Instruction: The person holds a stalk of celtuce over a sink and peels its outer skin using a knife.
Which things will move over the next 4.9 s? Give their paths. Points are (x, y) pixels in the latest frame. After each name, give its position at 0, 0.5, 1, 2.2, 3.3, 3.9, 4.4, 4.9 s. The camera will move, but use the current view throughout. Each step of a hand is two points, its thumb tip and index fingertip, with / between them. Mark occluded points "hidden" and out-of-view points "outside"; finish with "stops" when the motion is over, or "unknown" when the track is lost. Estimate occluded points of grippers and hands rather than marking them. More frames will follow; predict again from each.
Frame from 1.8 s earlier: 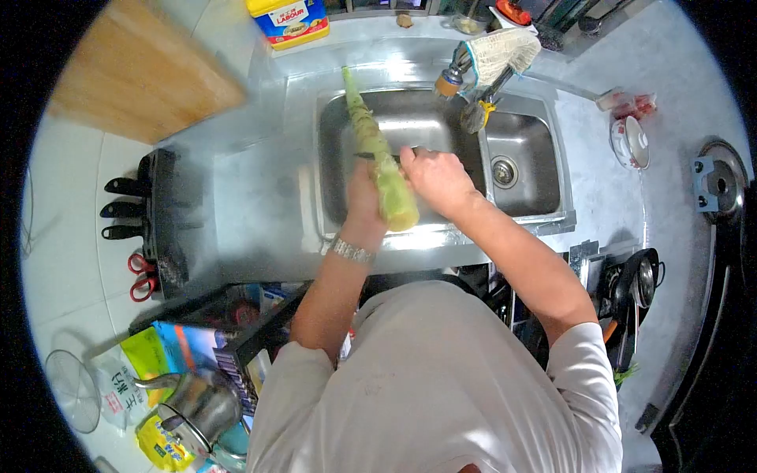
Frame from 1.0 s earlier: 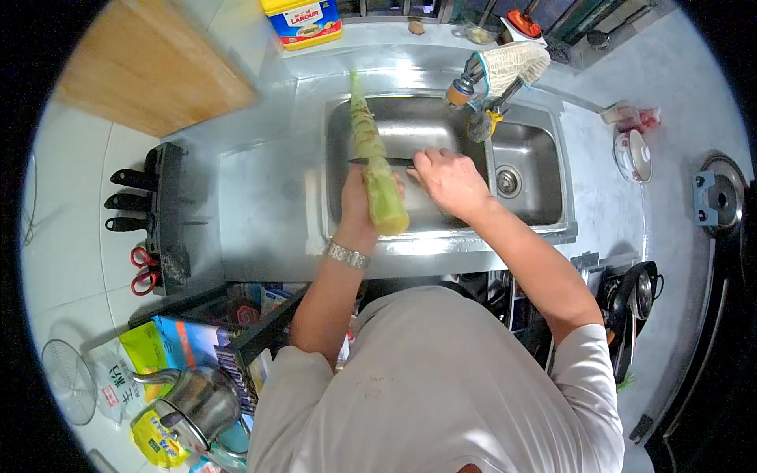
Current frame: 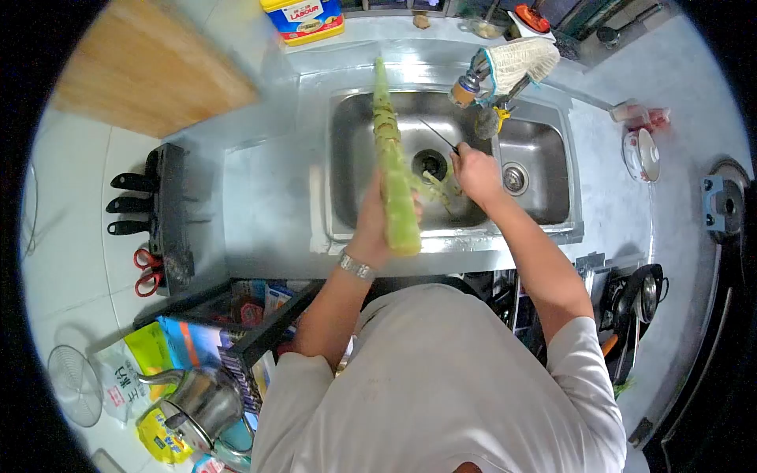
green celtuce stalk: (392, 158) (397, 160) (404, 160) stops
black-handled knife: (450, 144) (447, 204) (446, 237) (437, 234) (441, 180) (465, 196) (452, 205) (439, 215)
left hand: (374, 168)/(408, 178) (386, 163)/(411, 174) (393, 162)/(416, 172) (383, 161)/(415, 171) stops
right hand: (451, 154)/(460, 156) (449, 213)/(451, 208) (461, 252)/(462, 239) (460, 248)/(458, 238) (456, 200)/(458, 194) (467, 198)/(460, 211) (454, 224)/(463, 222) (458, 230)/(458, 224)

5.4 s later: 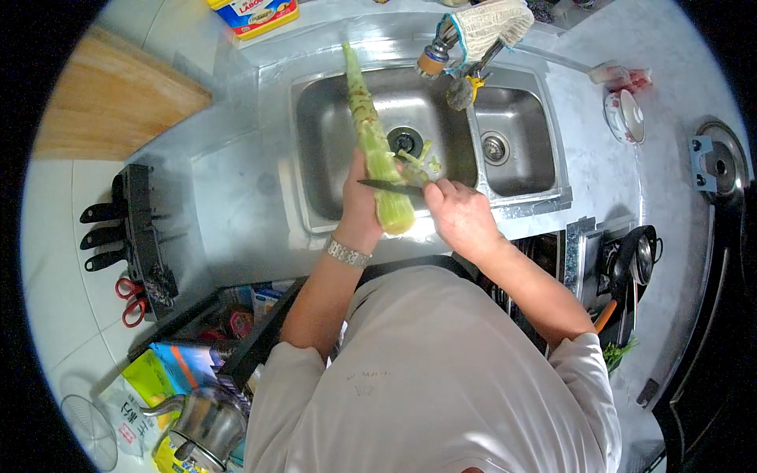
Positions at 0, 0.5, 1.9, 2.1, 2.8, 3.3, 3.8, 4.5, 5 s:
green celtuce stalk: (374, 141) (375, 142) (380, 144) (380, 141) (377, 141) (374, 142) (361, 145) (361, 152) (362, 163)
black-handled knife: (418, 192) (417, 200) (399, 149) (405, 157) (413, 154) (397, 140) (380, 133) (365, 124) (359, 118)
left hand: (355, 149)/(384, 152) (355, 150)/(386, 155) (358, 149)/(393, 155) (358, 148)/(392, 153) (355, 151)/(392, 155) (355, 151)/(388, 154) (345, 151)/(375, 151) (345, 165)/(380, 169) (344, 177)/(378, 182)
right hand: (438, 205)/(438, 199) (443, 216)/(438, 206) (417, 163)/(421, 156) (426, 171)/(428, 164) (434, 167)/(434, 162) (415, 154)/(416, 147) (397, 144)/(399, 139) (380, 133)/(380, 127) (370, 124)/(370, 119)

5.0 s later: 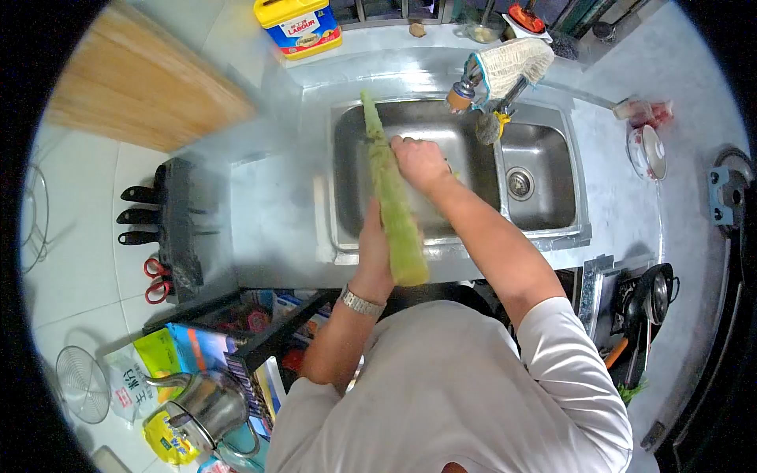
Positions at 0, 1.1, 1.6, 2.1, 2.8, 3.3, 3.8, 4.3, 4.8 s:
green celtuce stalk: (390, 187) (375, 187) (388, 182) (398, 185) (407, 181) (405, 180) (403, 178) (391, 176) (396, 173)
black-handled knife: (392, 145) (459, 184) (437, 203) (461, 223) (455, 258) (455, 252) (453, 243) (439, 235) (443, 230)
left hand: (374, 198)/(404, 206) (354, 213)/(394, 218) (382, 202)/(412, 207) (390, 194)/(416, 206) (389, 179)/(420, 184) (386, 180)/(419, 183) (385, 179)/(414, 184) (373, 177)/(405, 182) (381, 179)/(410, 183)
right hand: (401, 152)/(402, 148) (454, 187)/(460, 195) (432, 214)/(435, 223) (462, 241)/(464, 240) (470, 271)/(471, 257) (475, 265)/(474, 250) (473, 255)/(474, 250) (464, 254)/(463, 245) (442, 240)/(451, 237)

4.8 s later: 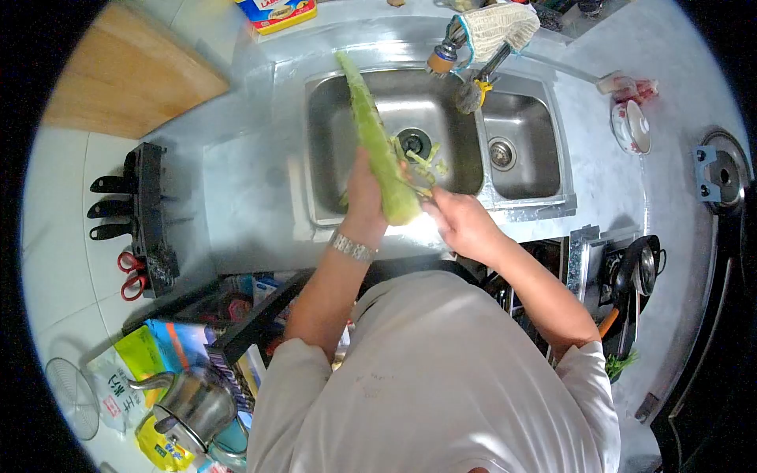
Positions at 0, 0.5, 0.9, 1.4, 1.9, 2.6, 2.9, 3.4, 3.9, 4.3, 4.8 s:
black-handled knife: (428, 196) (427, 211) (426, 196) (419, 173) (412, 157) (404, 139) (430, 131) (425, 192) (429, 229) (427, 226) (429, 210)
left hand: (359, 147)/(390, 150) (359, 143)/(391, 149) (358, 145)/(391, 149) (365, 148)/(392, 148) (369, 152)/(398, 152) (366, 151)/(401, 158) (372, 158)/(404, 169) (363, 155)/(395, 162) (357, 153)/(397, 153) (357, 148)/(397, 152) (361, 146)/(395, 150)
right hand: (428, 207)/(436, 203) (440, 220)/(448, 216) (449, 208)/(449, 202) (439, 191)/(441, 186) (422, 174)/(429, 167) (418, 153)/(421, 147) (436, 141)/(439, 142) (430, 202)/(435, 195) (441, 237)/(448, 232) (441, 235)/(445, 227) (449, 224)/(450, 216)

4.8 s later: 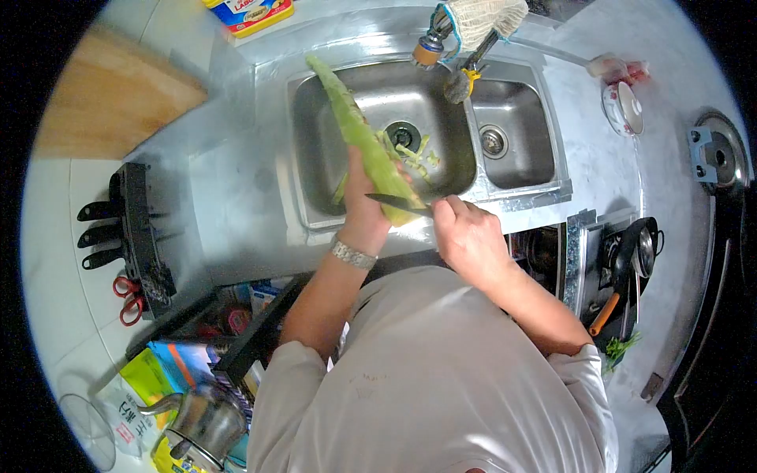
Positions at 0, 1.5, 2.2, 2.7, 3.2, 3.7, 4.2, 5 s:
black-handled knife: (423, 210) (400, 176) (401, 158) (400, 149) (390, 136) (400, 149) (408, 151) (415, 155)
left hand: (348, 147)/(384, 149) (342, 151)/(380, 147) (364, 153)/(390, 154) (356, 150)/(392, 160) (359, 150)/(396, 159) (363, 153)/(400, 163) (359, 151)/(396, 159) (366, 150)/(398, 153)
right hand: (446, 224)/(446, 216) (419, 186)/(422, 180) (418, 174)/(423, 165) (419, 164)/(422, 156) (405, 156)/(408, 141) (420, 163)/(421, 155) (426, 165)/(427, 157) (432, 169)/(433, 163)

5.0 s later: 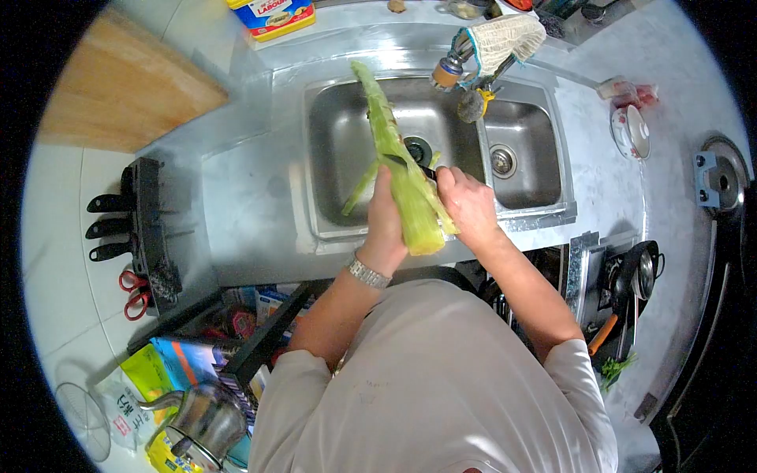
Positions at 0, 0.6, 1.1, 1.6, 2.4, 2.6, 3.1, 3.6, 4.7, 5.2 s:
black-handled knife: (429, 174) (433, 174) (434, 176) (429, 174) (436, 182) (434, 177) (430, 175) (423, 168) (408, 155) (405, 149)
left hand: (383, 166)/(414, 171) (380, 167)/(414, 173) (377, 167)/(411, 172) (403, 163)/(415, 169) (422, 182)/(420, 173) (420, 180)/(420, 172) (421, 183)/(421, 172) (421, 186)/(418, 173) (404, 173)/(405, 170) (402, 174)/(404, 176)
right hand: (445, 188)/(446, 183) (445, 193)/(449, 184) (450, 197)/(451, 186) (444, 195)/(447, 185) (454, 196)/(456, 190) (450, 192)/(452, 188) (445, 189)/(448, 185) (440, 183)/(440, 176) (424, 163)/(425, 157) (421, 159)/(422, 153)

